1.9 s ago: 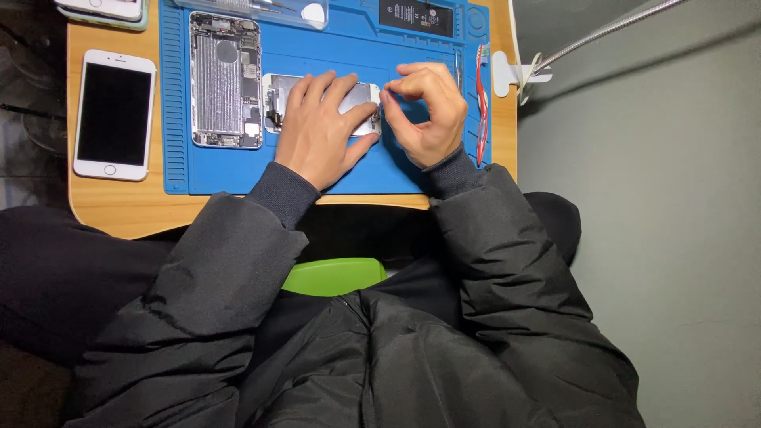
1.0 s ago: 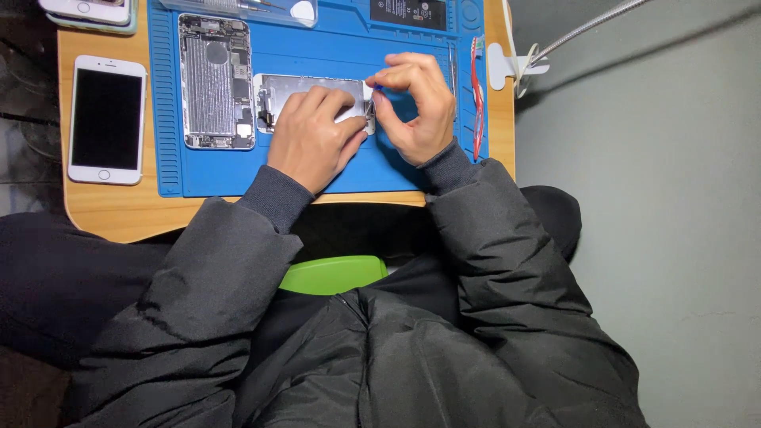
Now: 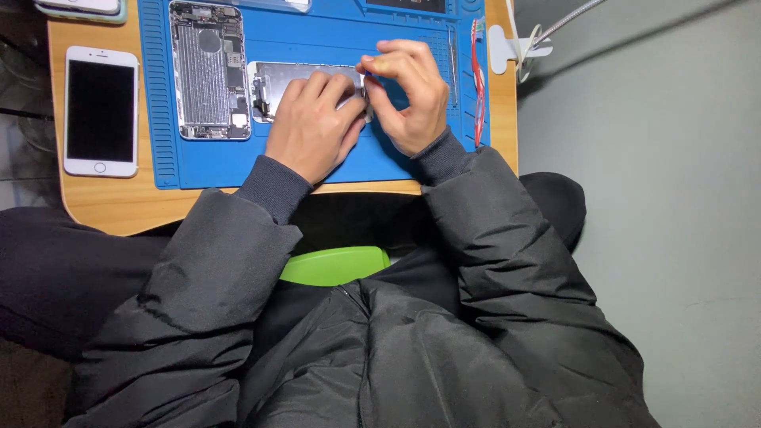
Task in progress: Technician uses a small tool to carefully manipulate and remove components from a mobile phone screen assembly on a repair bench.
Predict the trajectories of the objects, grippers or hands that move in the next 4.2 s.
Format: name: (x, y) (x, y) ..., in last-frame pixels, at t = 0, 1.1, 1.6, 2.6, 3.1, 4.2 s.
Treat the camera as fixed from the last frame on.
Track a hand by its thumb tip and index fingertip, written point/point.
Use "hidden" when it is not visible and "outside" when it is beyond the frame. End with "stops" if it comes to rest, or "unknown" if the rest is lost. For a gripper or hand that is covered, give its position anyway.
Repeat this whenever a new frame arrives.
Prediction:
small blue screwdriver: (364, 78) (372, 77) (371, 78) (425, 50) (446, 41) (418, 33)
right hand: (370, 74)/(366, 66) (378, 69)/(379, 61) (371, 70)/(379, 64) (436, 38)/(452, 20) (435, 40)/(445, 39) (430, 47)/(440, 54)

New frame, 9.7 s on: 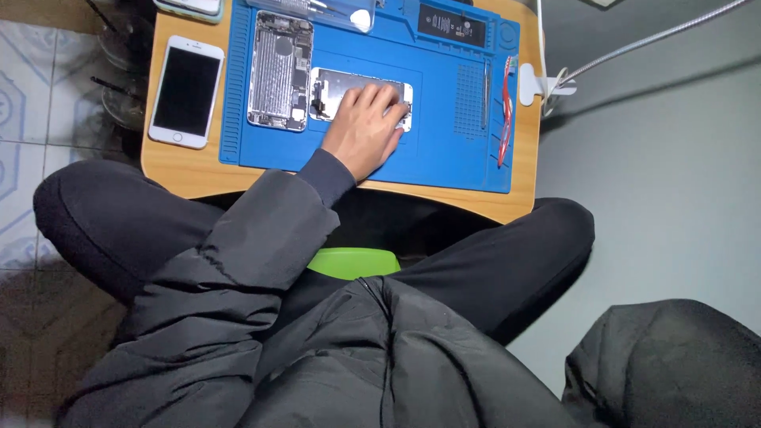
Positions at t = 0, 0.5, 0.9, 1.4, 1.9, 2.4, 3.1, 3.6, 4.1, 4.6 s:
metal tweezers: (485, 95) (485, 95) (485, 96) (490, 86) (496, 76) (509, 68) (523, 57) (513, 54) stops

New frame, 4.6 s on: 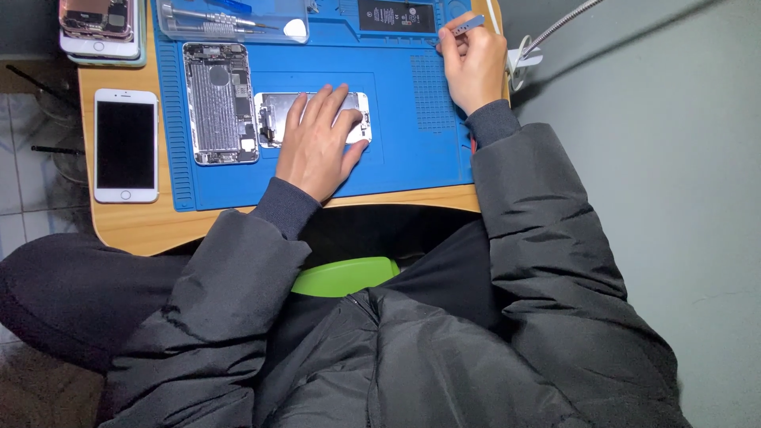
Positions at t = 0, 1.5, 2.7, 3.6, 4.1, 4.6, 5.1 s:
metal tweezers: (460, 30) (419, 110) (405, 132) (407, 133) (405, 134) (405, 135) (407, 127)
left hand: (365, 139)/(355, 122) (353, 122)/(352, 130) (356, 121)/(356, 126) (352, 124)/(353, 128) (354, 124)/(353, 127) (355, 123)/(354, 129) (362, 129)/(354, 123)
right hand: (444, 27)/(442, 37) (401, 108)/(399, 106) (378, 130)/(383, 129) (378, 131)/(383, 128) (377, 132)/(383, 131) (377, 134)/(381, 133) (382, 125)/(387, 125)

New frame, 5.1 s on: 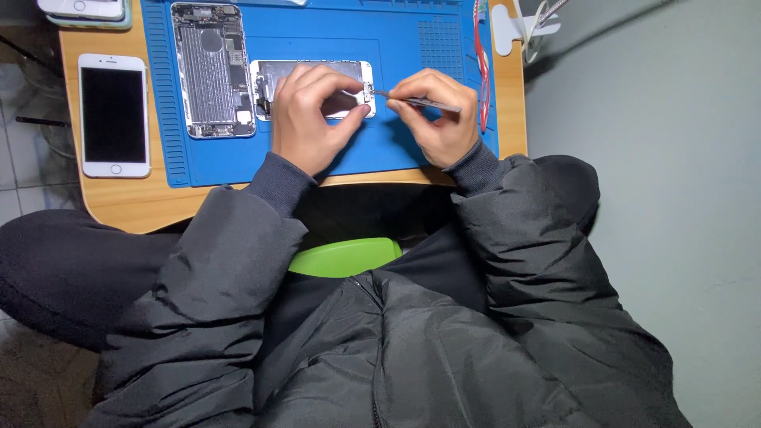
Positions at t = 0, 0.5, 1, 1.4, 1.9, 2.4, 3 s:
metal tweezers: (415, 101) (411, 75) (404, 79) (406, 78) (405, 80) (406, 80) hidden
right hand: (388, 99)/(394, 100) (391, 71)/(389, 86) (386, 77)/(385, 83) (386, 76)/(385, 82) (386, 76)/(384, 83) (387, 77)/(387, 83) (472, 23)/(468, 13)

